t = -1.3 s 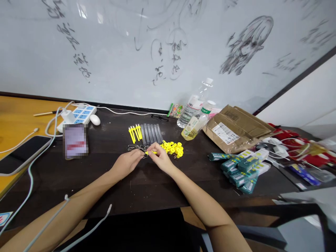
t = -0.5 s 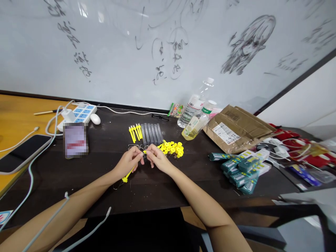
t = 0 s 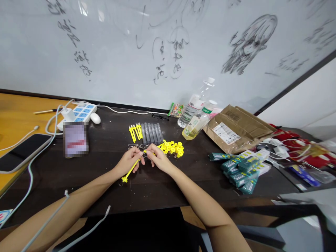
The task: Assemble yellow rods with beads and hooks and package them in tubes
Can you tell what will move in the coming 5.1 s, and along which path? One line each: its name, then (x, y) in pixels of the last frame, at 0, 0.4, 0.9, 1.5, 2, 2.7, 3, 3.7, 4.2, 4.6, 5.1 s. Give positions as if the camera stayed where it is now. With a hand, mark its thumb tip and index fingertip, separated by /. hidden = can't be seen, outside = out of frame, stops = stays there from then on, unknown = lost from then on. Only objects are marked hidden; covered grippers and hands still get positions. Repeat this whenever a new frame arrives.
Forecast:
yellow rod with metal hook: (131, 170) (131, 168) (132, 168) (133, 170) (133, 167) (134, 168) (135, 168) (130, 162) stops
short yellow stem: (145, 151) (147, 153) (148, 155) (148, 155) (149, 154) (151, 149) (145, 149) (135, 142) (141, 142) (141, 142) (135, 141)
left hand: (145, 152)/(140, 156) (144, 152)/(142, 157) (144, 151)/(140, 155) (143, 152)/(140, 156) (145, 152)/(142, 156) (147, 154)/(148, 158) (147, 155)/(144, 156) (139, 146)/(136, 151) (139, 147)/(140, 151) (139, 147)/(139, 152) (134, 145)/(137, 148)
right hand: (147, 153)/(147, 154) (146, 154)/(145, 154) (144, 155)/(145, 154) (144, 155)/(146, 154) (147, 156)/(147, 157) (149, 152)/(151, 149) (151, 151)/(149, 145) (141, 163)/(141, 156) (141, 160)/(142, 158) (154, 143)/(154, 146) (161, 132)/(162, 131)

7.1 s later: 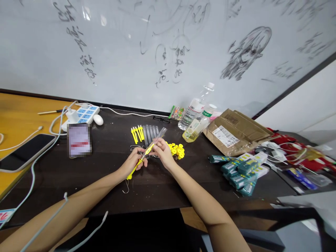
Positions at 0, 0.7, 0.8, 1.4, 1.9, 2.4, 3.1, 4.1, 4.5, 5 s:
yellow rod with metal hook: (136, 166) (142, 162) (142, 162) (140, 160) (140, 161) (148, 151) (154, 146) (154, 146) stops
short yellow stem: (150, 148) (155, 145) (155, 145) (154, 144) (153, 145) (165, 136) (171, 132) (169, 131) stops
clear plastic tube: (157, 139) (159, 139) (160, 139) (152, 145) (151, 148) (163, 137) (161, 140) (159, 141) stops
left hand: (143, 156)/(144, 152) (147, 155)/(147, 153) (147, 155)/(144, 164) (135, 142)/(144, 151) (136, 142)/(145, 153) (143, 149)/(145, 152) (147, 154)/(146, 160) (145, 155)/(146, 161) (146, 156)/(147, 161) (147, 159)/(145, 164)
right hand: (154, 146)/(154, 141) (157, 144)/(157, 139) (158, 143)/(157, 138) (147, 153)/(149, 148) (142, 163)/(139, 154) (153, 148)/(154, 144) (154, 147)/(154, 144) (150, 150)/(153, 147) (149, 151)/(154, 147) (146, 154)/(152, 149)

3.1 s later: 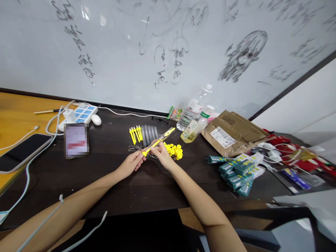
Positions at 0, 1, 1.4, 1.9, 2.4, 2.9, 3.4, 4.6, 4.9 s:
yellow rod with metal hook: (152, 146) (152, 147) (152, 148) (151, 149) (149, 153) (143, 149) (140, 150) (136, 148) (136, 148)
short yellow stem: (169, 132) (167, 131) (168, 132) (166, 133) (171, 152) (166, 147) (159, 146) stops
clear plastic tube: (159, 141) (157, 142) (157, 143) (156, 143) (156, 152) (151, 148) (150, 147) stops
left hand: (144, 154)/(144, 161) (143, 156)/(144, 162) (144, 157)/(145, 162) (145, 160)/(143, 164) (143, 157)/(138, 160) (137, 151)/(133, 156) (137, 149)/(135, 154) (132, 145)/(127, 152) (132, 145)/(127, 152)
right hand: (152, 148)/(152, 145) (148, 151)/(151, 148) (147, 152)/(152, 148) (144, 154)/(150, 150) (144, 155)/(149, 154) (154, 145)/(155, 148) (147, 150)/(147, 151) (166, 143)/(165, 144) (166, 144)/(165, 144)

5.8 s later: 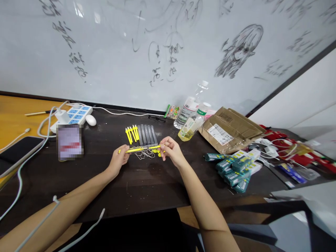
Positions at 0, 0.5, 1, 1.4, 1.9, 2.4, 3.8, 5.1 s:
short yellow stem: (154, 147) (154, 146) (152, 140) (154, 141) (154, 142) (154, 144) stops
yellow sleeve cap: hidden hidden hidden (176, 144) (164, 141) (163, 141) (159, 145) (158, 144)
left hand: (130, 147)/(126, 155) (128, 146)/(125, 154) (126, 144)/(126, 152) (127, 144)/(127, 152) (128, 145)/(127, 152) (128, 145)/(128, 153) (130, 145)/(130, 154) (136, 148)/(134, 155)
right hand: (161, 146)/(162, 144) (172, 137)/(170, 139) (180, 144)/(178, 143) (176, 143)/(175, 141) (168, 139)/(166, 137) (167, 142)/(165, 137) (163, 146)/(164, 142) (162, 143)/(163, 142)

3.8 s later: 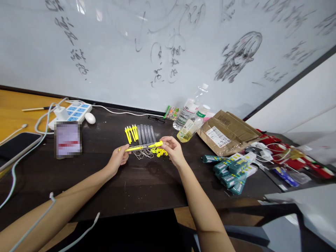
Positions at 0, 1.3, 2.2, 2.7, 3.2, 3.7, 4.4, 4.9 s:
yellow rod with metal hook: (132, 149) (136, 149) (138, 153) (137, 148) stops
yellow sleeve cap: (159, 144) (157, 143) (154, 147) (151, 141) (151, 142) stops
left hand: (129, 144)/(129, 153) (135, 147)/(133, 154) (139, 155)/(134, 158) (137, 150)/(135, 154) stops
right hand: (163, 145)/(163, 142) (161, 143)/(162, 142) (156, 148)/(159, 144) (169, 142)/(167, 142) (168, 145)/(165, 144) (163, 147)/(160, 143) (163, 148)/(160, 143) (170, 146)/(167, 145)

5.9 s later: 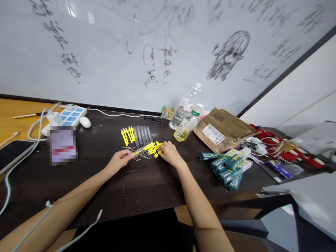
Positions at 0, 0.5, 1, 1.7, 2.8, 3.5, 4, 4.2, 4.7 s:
small yellow round nut: (160, 152) (157, 146) (156, 146) (157, 146) stops
right hand: (161, 152)/(159, 152) (157, 147)/(158, 144) (157, 148)/(157, 144) (157, 148)/(157, 145) (158, 141)/(157, 150) (156, 143)/(159, 154) (156, 145)/(157, 148) (156, 145)/(158, 151) (158, 145)/(158, 147)

